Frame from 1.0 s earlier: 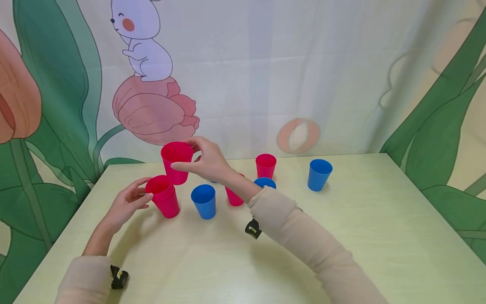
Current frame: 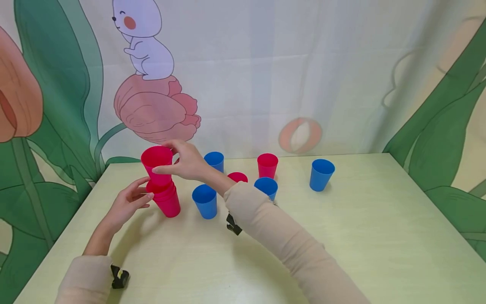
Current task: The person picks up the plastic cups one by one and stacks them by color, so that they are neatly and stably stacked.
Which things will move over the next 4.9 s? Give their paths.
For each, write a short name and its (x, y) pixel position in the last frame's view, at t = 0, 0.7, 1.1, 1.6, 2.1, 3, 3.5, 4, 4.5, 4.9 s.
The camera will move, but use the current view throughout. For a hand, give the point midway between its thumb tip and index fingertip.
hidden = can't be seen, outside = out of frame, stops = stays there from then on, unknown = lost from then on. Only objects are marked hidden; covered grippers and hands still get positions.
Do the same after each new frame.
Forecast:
red plastic cup: (158, 165) (157, 176) (158, 181) stops
right hand: (164, 157) (164, 170) (166, 176) (168, 178) (178, 175) (211, 170) (229, 166) (250, 157) (264, 156) (268, 156)

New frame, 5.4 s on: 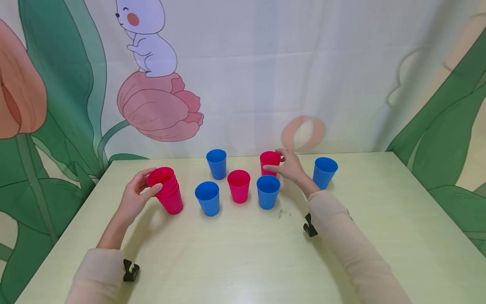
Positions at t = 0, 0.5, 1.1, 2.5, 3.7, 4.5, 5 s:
red plastic cup: (270, 163) (271, 163) (269, 160) (263, 149) (226, 139) (205, 142) (189, 147)
right hand: (269, 158) (268, 156) (267, 152) (261, 140) (231, 131) (213, 135) (199, 138)

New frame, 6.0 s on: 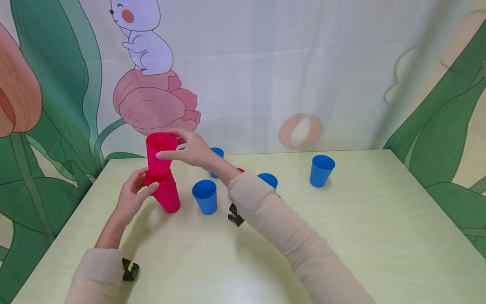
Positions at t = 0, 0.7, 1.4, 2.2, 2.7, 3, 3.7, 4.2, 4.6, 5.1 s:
red plastic cup: (160, 154) (157, 162) (153, 169) (156, 172) stops
right hand: (168, 144) (164, 155) (167, 162) (171, 167) (182, 166) (194, 165) (222, 166) (234, 171) (237, 171) (237, 175)

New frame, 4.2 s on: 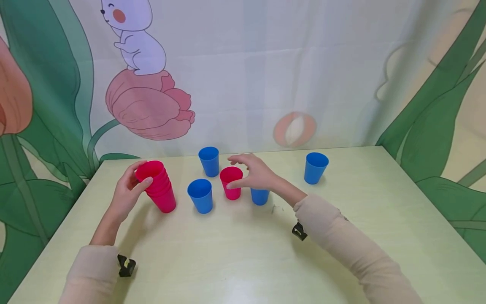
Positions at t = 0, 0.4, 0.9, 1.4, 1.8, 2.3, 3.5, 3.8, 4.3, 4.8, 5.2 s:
red plastic cup: (232, 182) (232, 182) (232, 182) (230, 181) (231, 181) (230, 177) (228, 165) (222, 162) (206, 154) (186, 146) (174, 142)
right hand: (229, 170) (232, 169) (232, 174) (232, 176) (232, 175) (232, 169) (231, 155) (225, 152) (209, 145) (191, 136) (180, 132)

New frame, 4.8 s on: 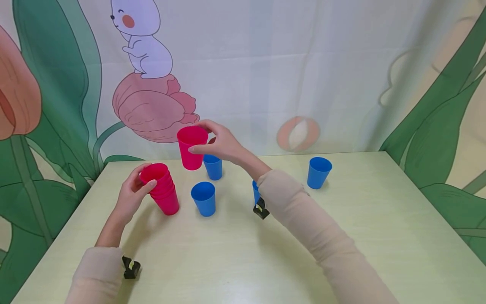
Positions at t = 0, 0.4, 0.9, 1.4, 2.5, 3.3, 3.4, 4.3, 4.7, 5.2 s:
red plastic cup: (192, 148) (180, 144) (167, 145) (156, 152) (149, 165) (153, 168) stops
right hand: (196, 139) (186, 135) (174, 135) (162, 142) (164, 159) (174, 160) (176, 160) (209, 162) (227, 169) (251, 178)

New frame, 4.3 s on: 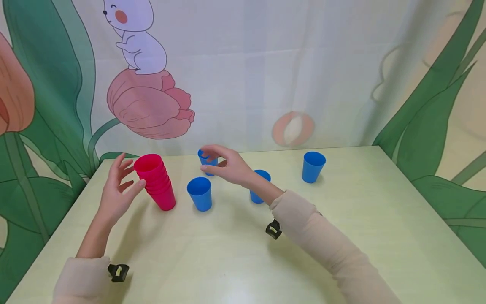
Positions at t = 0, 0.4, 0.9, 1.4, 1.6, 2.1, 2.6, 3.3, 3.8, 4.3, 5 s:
blue plastic cup: (200, 194) (200, 194) (200, 194) (200, 194) (200, 194) (200, 194) (200, 194) (200, 194) (200, 194) (201, 194) (206, 184)
left hand: (144, 165) (150, 171) (173, 181) (199, 185) (204, 184) (202, 184) (203, 184) (203, 185) (203, 185) (204, 184) (209, 174)
right hand: (205, 157) (222, 164) (246, 173) (271, 179) (278, 180) (295, 178) (314, 164) (310, 158) (312, 163) (313, 166) (314, 166)

